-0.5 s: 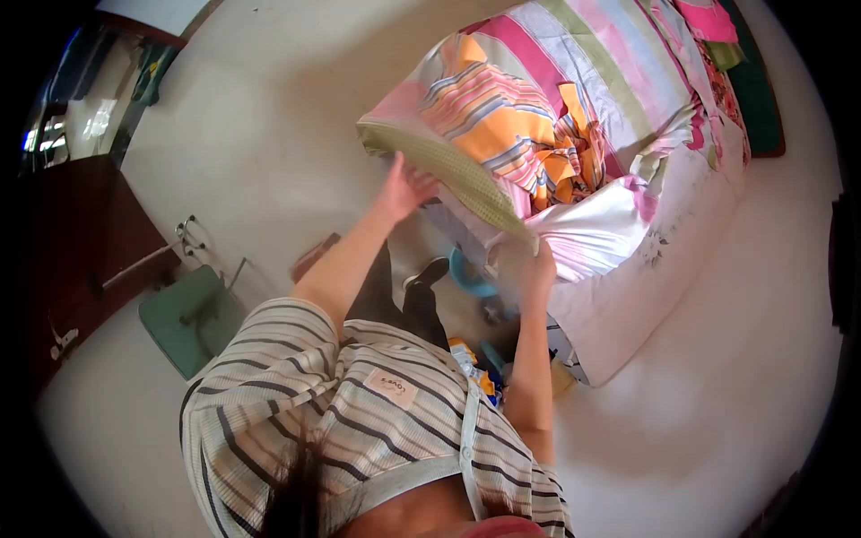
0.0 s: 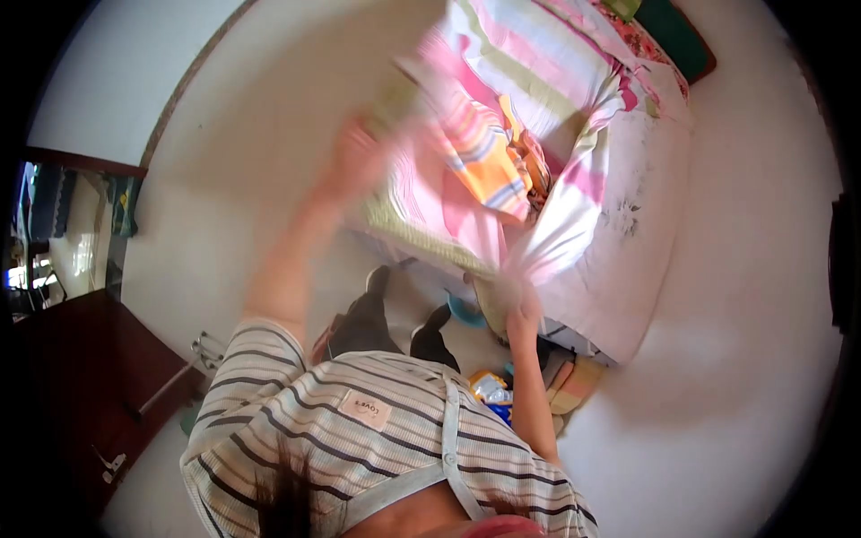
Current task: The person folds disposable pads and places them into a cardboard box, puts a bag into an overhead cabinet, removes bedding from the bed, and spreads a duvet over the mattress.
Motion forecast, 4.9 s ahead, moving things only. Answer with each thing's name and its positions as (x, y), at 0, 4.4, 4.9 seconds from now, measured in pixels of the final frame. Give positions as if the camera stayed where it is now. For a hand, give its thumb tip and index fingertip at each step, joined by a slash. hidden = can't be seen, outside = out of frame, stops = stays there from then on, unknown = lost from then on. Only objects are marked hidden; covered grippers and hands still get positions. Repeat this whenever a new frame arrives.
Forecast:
pink and green striped bedding: (504, 148) (514, 339) (586, 378)
right hand: (510, 289)/(514, 276) (510, 328)/(498, 320) (561, 402)/(598, 376)

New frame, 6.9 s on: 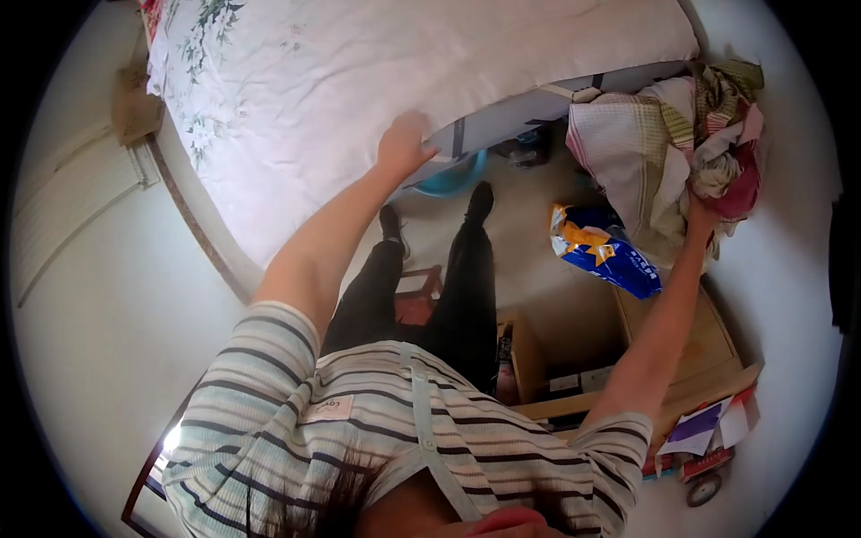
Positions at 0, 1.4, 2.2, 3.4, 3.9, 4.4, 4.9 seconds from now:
pale pink sheet with green leaf print: (363, 87) (275, 49) (204, 120) (181, 184) (197, 234) (197, 275) (203, 265)
left hand: (433, 144)/(424, 111) (270, 270)/(273, 262) (270, 312)/(275, 304) (184, 322)/(186, 316) (198, 390)/(197, 379) (164, 378)/(153, 366) unknown
right hand: (691, 175)/(723, 174) (499, 45)/(512, 62) (185, 280)/(176, 277) (217, 350)/(219, 336) (142, 302)/(149, 277) (178, 374)/(162, 358) (166, 340)/(142, 324)

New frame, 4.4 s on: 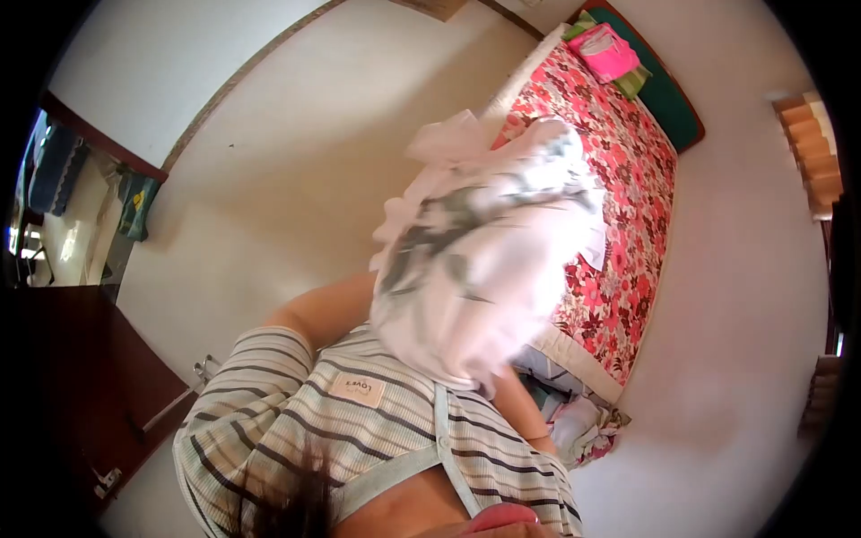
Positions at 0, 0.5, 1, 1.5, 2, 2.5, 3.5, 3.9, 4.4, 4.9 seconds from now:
pale pink sheet with green leaf print: (484, 256) (423, 203) (161, 232) (330, 180) (598, 312) (611, 358) (643, 472) (600, 443) (578, 438) (574, 438)
right hand: (459, 305)/(483, 260) (493, 259)/(539, 227) (315, 142)/(314, 75) (565, 163)/(575, 136) (685, 405)/(696, 390) (638, 443)/(649, 435) (677, 502)/(682, 500) (598, 464)/(603, 466) (584, 449)/(589, 448) (512, 456)/(511, 453)

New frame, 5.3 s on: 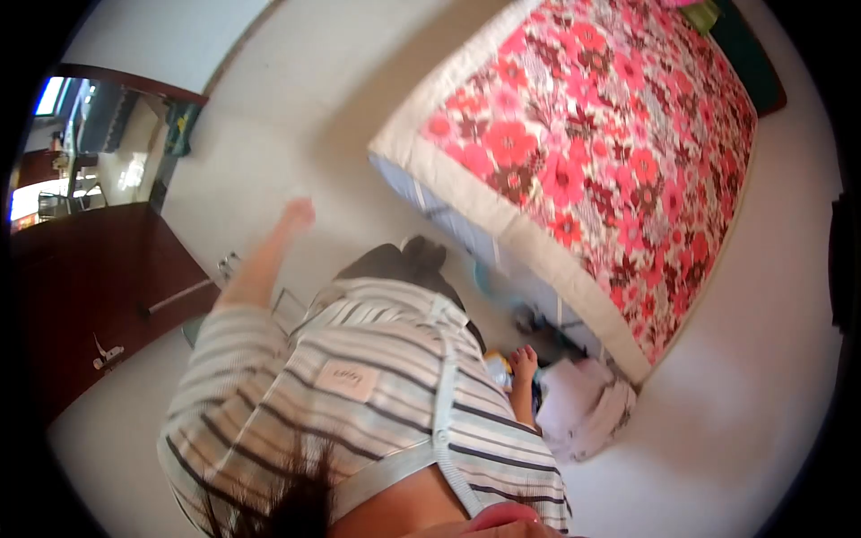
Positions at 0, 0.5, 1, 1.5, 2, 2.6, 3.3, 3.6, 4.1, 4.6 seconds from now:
red floral quilt with cream border: (592, 155) (592, 155) (592, 155) (592, 155) (592, 155) (592, 155) (592, 155) (580, 97) (560, 113) (583, 105)
left hand: (310, 207)/(311, 202) (279, 222)/(280, 223) (261, 69)/(264, 70) (232, 92)/(235, 93) outside outside outside/(471, 4) (521, 10)/(502, 16) (537, 7)/(535, 18) outside
right hand: (520, 344)/(523, 341) (467, 229)/(469, 221) (394, 185)/(401, 185) (414, 143)/(410, 161) (419, 148)/(413, 156) (401, 142)/(398, 143) (433, 119)/(441, 130) (476, 42)/(484, 54) (446, 37)/(452, 51) (457, 96)/(468, 106)

